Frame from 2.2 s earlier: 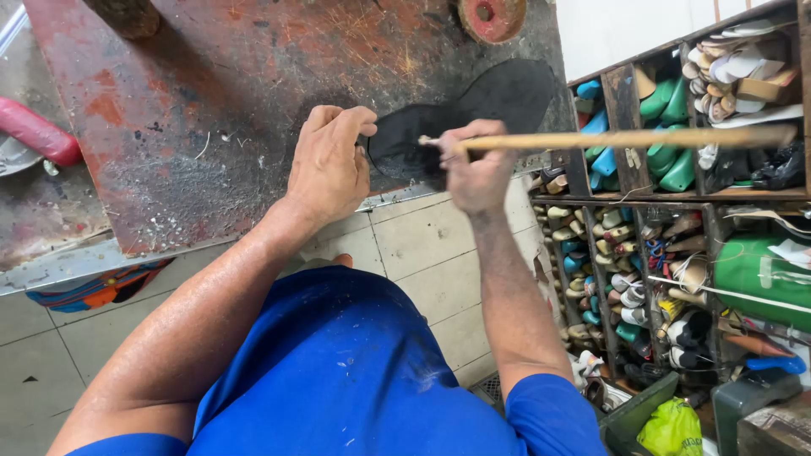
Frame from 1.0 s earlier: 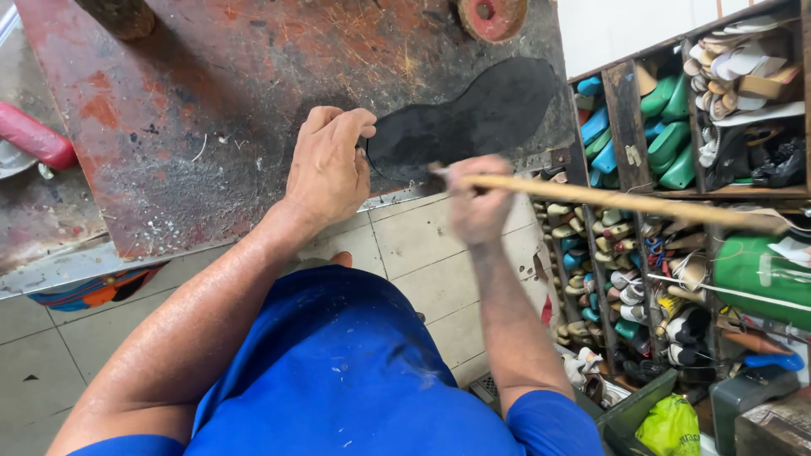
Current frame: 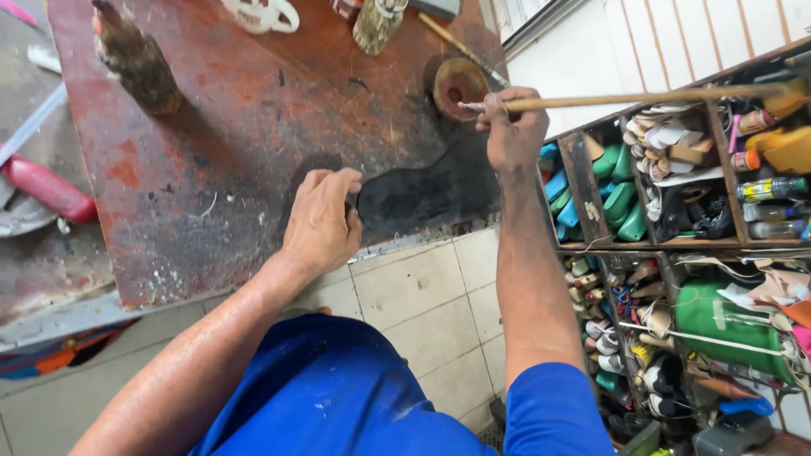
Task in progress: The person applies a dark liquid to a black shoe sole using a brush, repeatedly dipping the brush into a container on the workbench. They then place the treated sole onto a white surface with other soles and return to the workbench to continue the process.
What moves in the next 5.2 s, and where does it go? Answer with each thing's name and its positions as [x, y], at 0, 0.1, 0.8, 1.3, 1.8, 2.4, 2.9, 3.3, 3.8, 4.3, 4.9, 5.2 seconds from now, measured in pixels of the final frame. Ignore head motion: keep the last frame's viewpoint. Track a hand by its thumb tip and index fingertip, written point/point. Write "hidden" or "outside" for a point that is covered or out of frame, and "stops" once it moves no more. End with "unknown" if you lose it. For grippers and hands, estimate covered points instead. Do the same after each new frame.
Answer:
long wooden-handled brush: [621, 99] [602, 76] [594, 56] [596, 201] [612, 223] [623, 214] [593, 144] [540, 160] [565, 144] [577, 204] [619, 198] [645, 119]
left hand: [348, 214]/[356, 177] [347, 215]/[357, 178] [367, 229]/[366, 179] [374, 234]/[370, 176] [373, 233]/[372, 176] [373, 232]/[374, 177] [375, 233]/[371, 179] [375, 235]/[374, 179] [372, 235]/[370, 180] [374, 235]/[372, 180] [373, 233]/[375, 175] [383, 236]/[374, 179]
right hand: [493, 95]/[497, 99] [486, 81]/[495, 84] [501, 60]/[503, 65] [493, 192]/[503, 197] [505, 193]/[513, 201] [524, 190]/[527, 197] [488, 139]/[499, 147] [421, 168]/[434, 170] [477, 164]/[485, 166] [458, 204]/[469, 208] [507, 189]/[519, 192] [521, 108]/[530, 106]

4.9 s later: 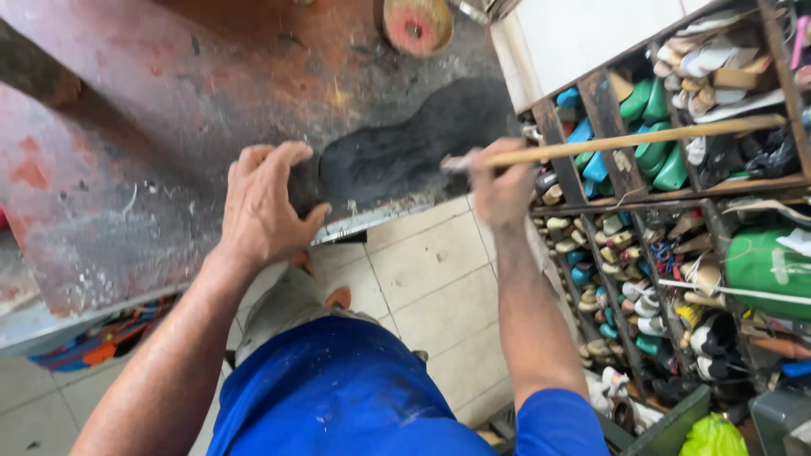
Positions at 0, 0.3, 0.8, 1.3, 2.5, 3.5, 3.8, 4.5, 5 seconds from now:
long wooden-handled brush: [611, 143] [630, 34] outside outside [670, 59] [637, 27] [635, 29] [655, 57] [603, 69]
left hand: [319, 216]/[306, 150] [326, 219]/[304, 155] [423, 87]/outside [416, 82]/outside [423, 88]/outside [380, 218]/[361, 136] [377, 215]/[357, 135] stops
right hand: [474, 149]/[491, 150] [473, 46]/[485, 42] [433, 17]/[450, 17] [429, 23]/[436, 15] [541, 84]/[542, 84] [510, 67]/[519, 65] [514, 64]/[523, 66] [523, 101]/[530, 107] [480, 90]/[492, 97]

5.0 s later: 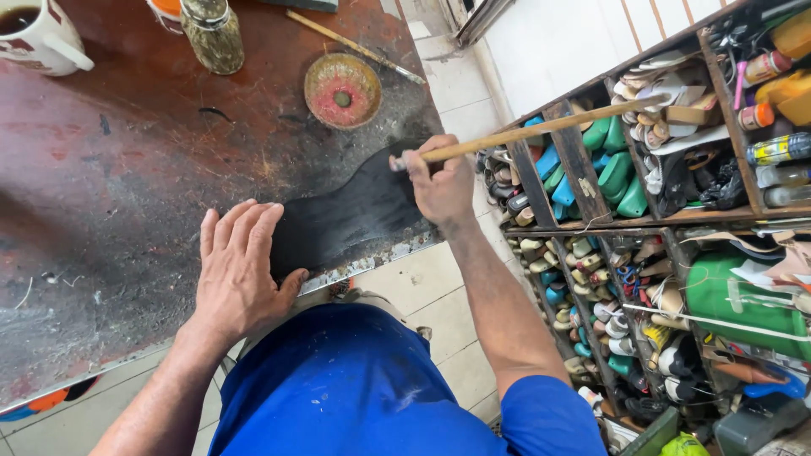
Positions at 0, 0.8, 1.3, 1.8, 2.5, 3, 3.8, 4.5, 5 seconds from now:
long wooden-handled brush: [530, 130] [531, 95] [560, 132] [518, 210] [506, 227] [542, 209] [604, 289] [389, 332] outside
black shoe sole: [347, 213] [347, 213] [347, 213] [347, 213] [347, 213] [347, 213] [367, 203] [339, 357] outside
left hand: [304, 278]/[278, 206] [302, 275]/[279, 213] [303, 276]/[283, 211] [300, 276]/[279, 211] [299, 276]/[279, 220] [298, 280]/[275, 225] [329, 289]/[312, 203] outside/[289, 423] outside
right hand: [411, 148]/[423, 154] [443, 123]/[446, 130] [453, 168]/[461, 168] [395, 211]/[401, 212] [362, 232]/[377, 237] [429, 187]/[434, 194] [465, 303]/[471, 297] [388, 383]/[356, 367] outside

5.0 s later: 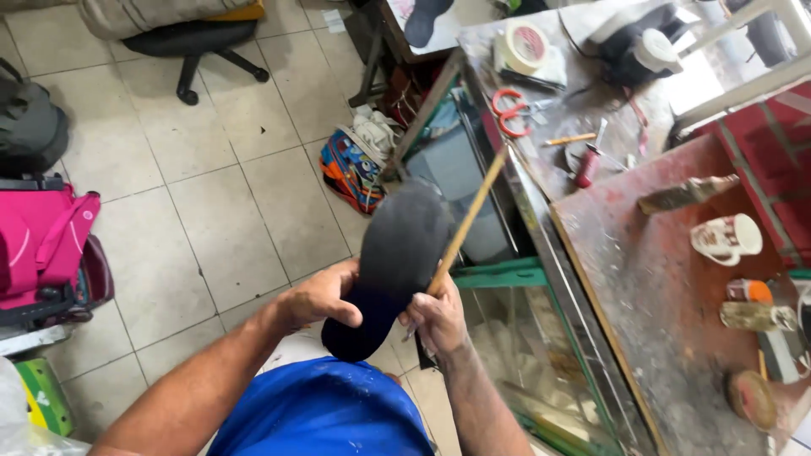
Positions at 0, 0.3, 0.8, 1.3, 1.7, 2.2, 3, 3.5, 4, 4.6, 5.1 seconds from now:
long wooden-handled brush: [459, 238] [422, 220] [332, 83] [405, 5] outside [481, 15] outside outside [307, 287] outside outside
black shoe sole: [388, 270] [299, 206] [319, 82] [382, 11] outside [473, 24] [477, 26] [477, 26] [477, 26] hidden hidden
black shoe sole: [428, 13] [428, 13] [428, 13] [428, 13] [428, 13] [428, 13] [423, 2] outside [400, 38] [593, 269] [672, 378]
left hand: [371, 332]/[402, 272] [259, 211]/[300, 180] [301, 51]/[330, 65] outside outside outside outside outside outside/[417, 33] [646, 264]/[614, 280] [742, 423]/[731, 383]
right hand: [415, 299]/[423, 256] [380, 246]/[386, 241] [315, 98]/[357, 78] outside/[408, 5] outside [464, 2]/[480, 11] outside outside [307, 248]/[306, 226] [343, 446]/[340, 440] outside

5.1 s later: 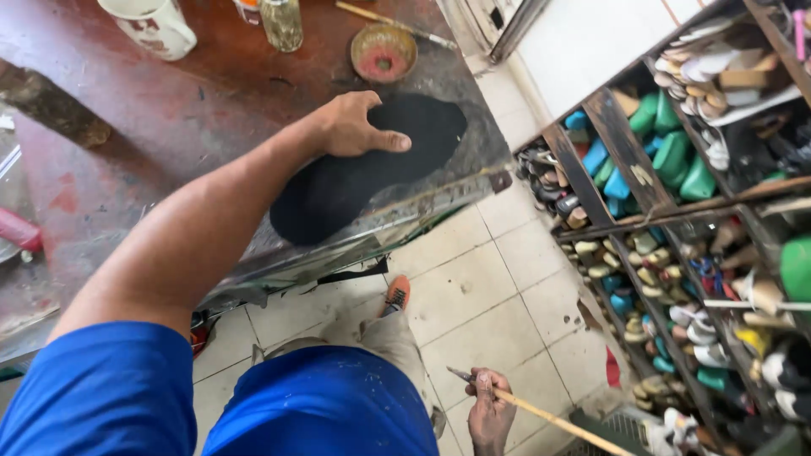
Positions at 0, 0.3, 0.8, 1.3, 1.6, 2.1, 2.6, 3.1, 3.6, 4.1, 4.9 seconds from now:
long wooden-handled brush: [545, 414] [592, 241] [307, 88] [196, 88] [170, 89] [178, 86] [178, 86] [178, 86] [178, 86] [178, 86] [189, 107]
grimy bottle with narrow spout: [53, 106] [53, 106] [53, 106] [44, 88] [96, 93] [426, 44] [424, 38] [418, 37] [415, 33] [418, 34] [438, 20]
left hand: [409, 143]/[376, 96] [400, 139]/[365, 87] [328, 122]/[289, 89] [80, 105]/outside [113, 106]/[46, 72] [305, 99]/[278, 52] [239, 89]/[200, 83] [240, 88]/[200, 85] [238, 89]/[198, 85] [227, 102]/[203, 82] [223, 111]/[223, 100]
right hand: [485, 373]/[477, 375] [530, 260]/[531, 263] [353, 160]/[373, 152] [215, 111]/[220, 83] [206, 154]/[184, 85] [415, 68]/[422, 11] [448, 48]/[426, 5] [434, 47]/[416, 8] [434, 49]/[411, 1] [431, 49]/[414, 5] [419, 43]/[435, 1]

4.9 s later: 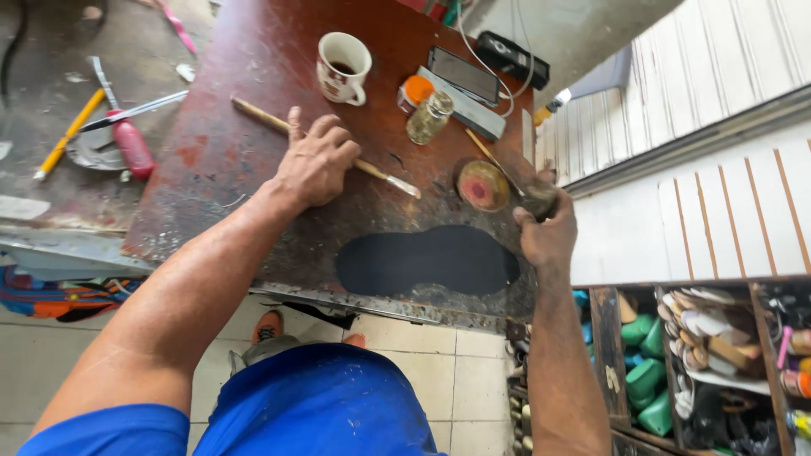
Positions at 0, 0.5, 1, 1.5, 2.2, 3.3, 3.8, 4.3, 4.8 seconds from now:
long wooden-handled brush: [326, 148] [148, 178] [238, 213] [661, 249] [568, 157] [639, 275] [645, 290] [642, 289] [647, 285]
grimy bottle with narrow spout: [539, 199] [356, 142] [327, 142] stops
left hand: [347, 165]/[353, 158] [210, 199]/[225, 199] [293, 251]/[298, 260] [383, 312]/[396, 239] [367, 295]/[369, 232] [360, 297]/[368, 226] [354, 296]/[356, 235] stops
right hand: [519, 208]/[546, 189] [334, 164]/[353, 130] [341, 276]/[349, 251] [544, 230]/[559, 226] [501, 172]/[512, 173] [534, 266]/[555, 266] [538, 269]/[555, 275] [534, 265]/[551, 267] [533, 275]/[547, 279]

